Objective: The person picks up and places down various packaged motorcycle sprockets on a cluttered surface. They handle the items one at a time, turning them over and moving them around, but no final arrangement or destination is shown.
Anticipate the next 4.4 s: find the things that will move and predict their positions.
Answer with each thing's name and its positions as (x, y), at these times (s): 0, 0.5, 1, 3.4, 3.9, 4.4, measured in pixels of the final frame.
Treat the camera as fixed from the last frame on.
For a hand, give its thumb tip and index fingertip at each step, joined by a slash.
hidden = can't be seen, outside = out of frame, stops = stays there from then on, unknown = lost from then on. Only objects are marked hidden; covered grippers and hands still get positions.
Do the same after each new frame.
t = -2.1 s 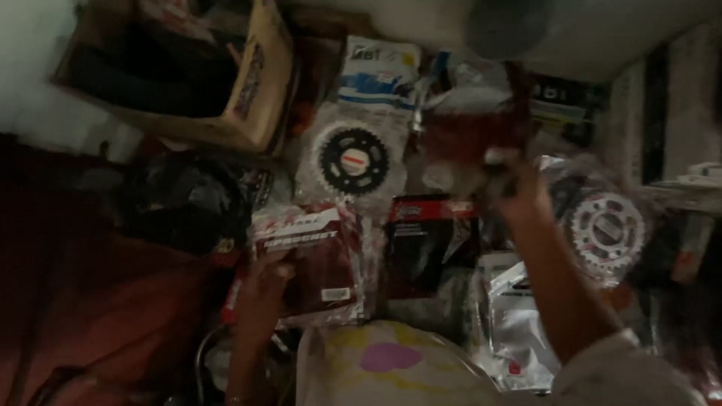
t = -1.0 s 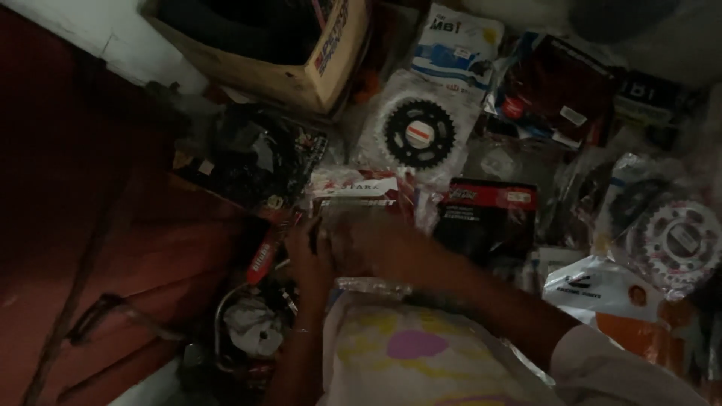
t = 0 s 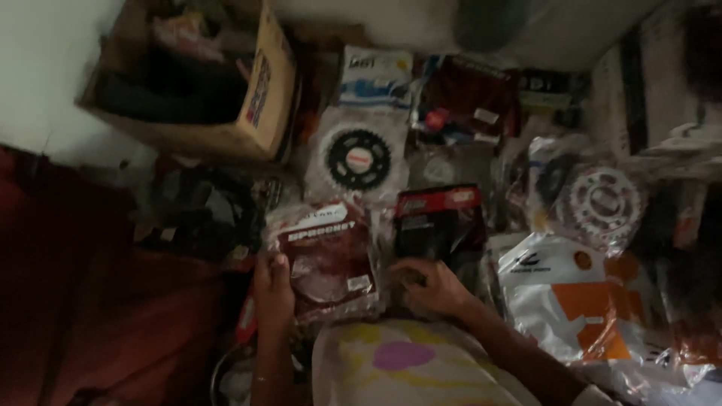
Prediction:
dark red sprocket packet: (323, 257) (396, 233) (483, 105) (475, 83) stops
long clear bag with dark part: (494, 25) (494, 25) (494, 25) outside outside (619, 70)
left hand: (281, 252)/(281, 250) (351, 232)/(350, 229) (321, 235)/(325, 223) (309, 258)/(303, 248) unknown
right hand: (408, 283)/(391, 273) (437, 252)/(432, 225) (510, 140)/(509, 136) outside outside outside

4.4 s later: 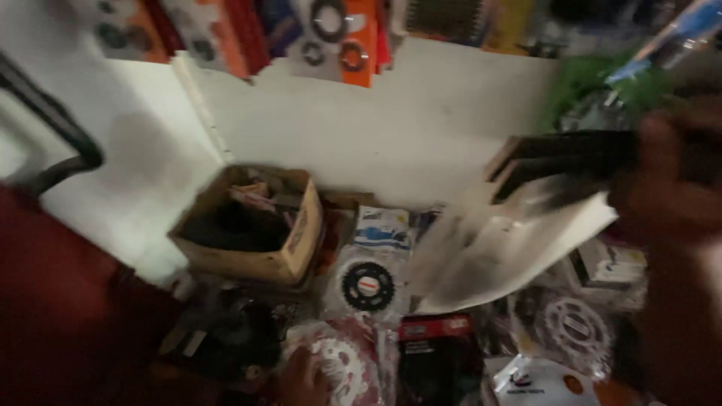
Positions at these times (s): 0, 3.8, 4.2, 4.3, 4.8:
long clear bag with dark part: (519, 220) hidden (303, 165) stops

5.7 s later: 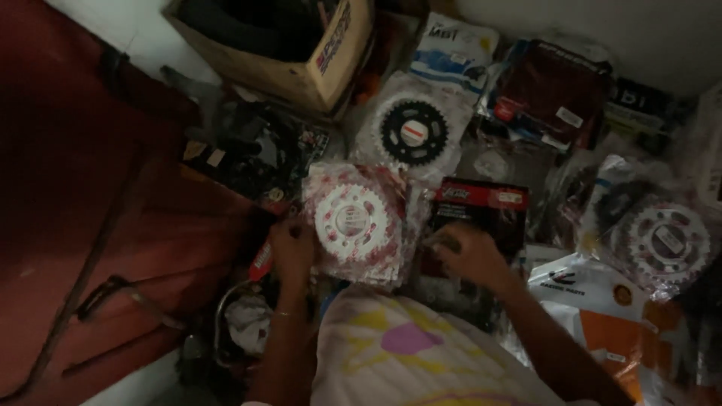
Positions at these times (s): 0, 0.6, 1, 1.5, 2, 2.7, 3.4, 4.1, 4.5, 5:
silver sprocket in red-printed clear bag: (353, 221) (431, 228) (518, 169) (559, 70) (558, 64) (558, 64) (558, 64) hidden hidden hidden
silver sprocket in red-printed clear bag: hidden (356, 213) (356, 213) (356, 213) (356, 213) (347, 206) (390, 222) (555, 63) (542, 61) (542, 61)
left hand: (307, 224)/(306, 223) (376, 211)/(377, 220) (352, 224)/(352, 212) (340, 231)/(323, 205) (318, 225)/(318, 199) (319, 209)/(305, 197) (332, 210)/(339, 211) (327, 230)/(328, 223) (324, 225)/(312, 197) (325, 222)/(313, 193)
right hand: (435, 247)/(439, 235) (448, 245)/(455, 236) (545, 191)/(547, 199) (574, 120)/(585, 111) (344, 297)/(343, 266) (391, 265)/(369, 260) (422, 259)/(424, 241) (586, 93)/(592, 95) (476, 143)/(486, 129) (357, 231)/(342, 208)

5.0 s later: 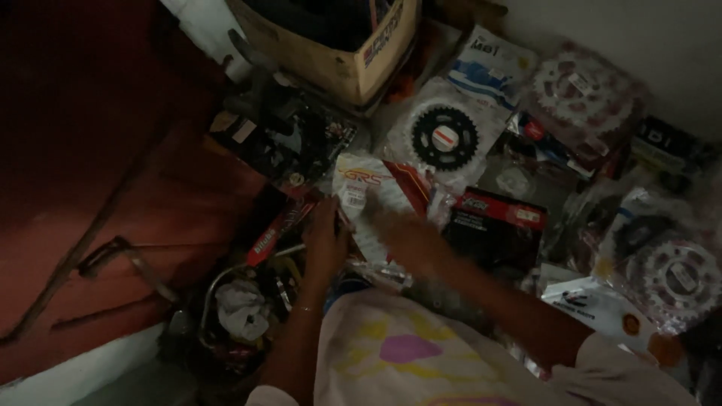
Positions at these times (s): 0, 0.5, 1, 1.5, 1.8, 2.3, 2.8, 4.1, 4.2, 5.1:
white and red GRS sprocket packet: (378, 209) (378, 209) (384, 216) (475, 222) (565, 193) (569, 133) (599, 130) (601, 114) stops
left hand: (348, 227)/(340, 197) (346, 213)/(323, 203) (341, 199)/(336, 198) (439, 185)/(432, 195) (507, 135)/(491, 132) (531, 88)/(520, 88) (640, 89)/(598, 62) (363, 227)/(355, 197) (356, 232)/(347, 199) (385, 217)/(380, 227)
right hand: (381, 240)/(369, 215) (403, 269)/(389, 263) (457, 284)/(444, 266) (490, 248)/(480, 243) (580, 224)/(576, 222) (629, 138)/(639, 142) (660, 132)/(641, 155) (387, 244)/(379, 214) (380, 264)/(376, 233) (448, 268)/(455, 239)

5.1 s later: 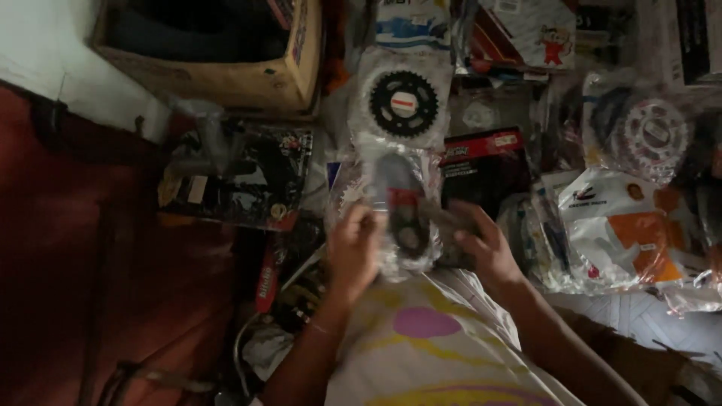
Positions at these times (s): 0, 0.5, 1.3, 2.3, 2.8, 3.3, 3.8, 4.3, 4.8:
large dark sprocket in clear bag: (400, 212) (464, 195) (482, 138) (460, 120) (448, 125) (526, 53) (522, 27) stops
left hand: (379, 221)/(379, 231) (457, 244)/(463, 233) (414, 156)/(419, 142) (412, 128)/(389, 115) (426, 151)/(415, 129) (347, 150)/(346, 142) (340, 167)/(337, 162) (359, 230)/(328, 189) (375, 243)/(333, 192)
right hand: (456, 238)/(449, 208) (507, 215)/(501, 210) (548, 160)/(505, 162) (480, 154)/(479, 136) (468, 207)/(465, 179) (550, 123)/(554, 113) (573, 57)/(579, 58) (510, 135)/(514, 109) (384, 194)/(369, 164)

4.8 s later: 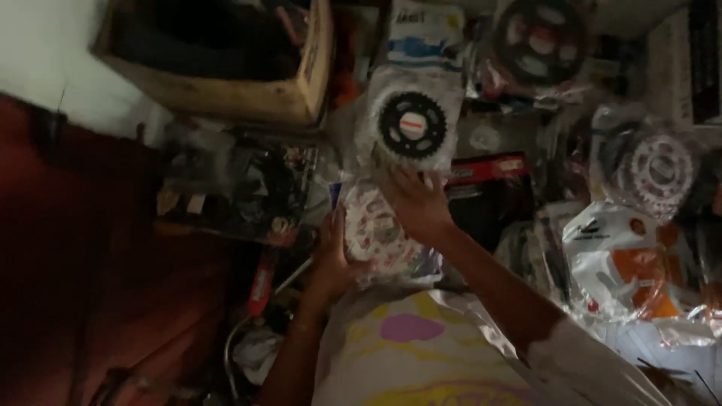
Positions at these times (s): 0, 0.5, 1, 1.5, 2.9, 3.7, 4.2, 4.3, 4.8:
silver sprocket in red-printed clear bag: (384, 229) (389, 223) (397, 218) (423, 188) (555, 24) stops
blue KMN sprocket packet: hidden hidden hidden (413, 232) (413, 232) (383, 205) (424, 194) (443, 191) (528, 112)
left hand: (387, 260)/(344, 204) (342, 221)/(335, 209) (368, 205)/(367, 199) (396, 143)/(397, 150) (361, 219)/(331, 198) (342, 205)/(332, 192) (385, 202)/(385, 203) (397, 189)/(392, 194) (379, 149)/(364, 145)
right hand: (397, 206)/(383, 176) (419, 277)/(413, 235) (473, 240)/(467, 221) (477, 214)/(468, 191) (374, 229)/(375, 203) (415, 207)/(408, 186) (454, 216)/(455, 192) (451, 238)/(453, 204) (553, 148)/(554, 153)

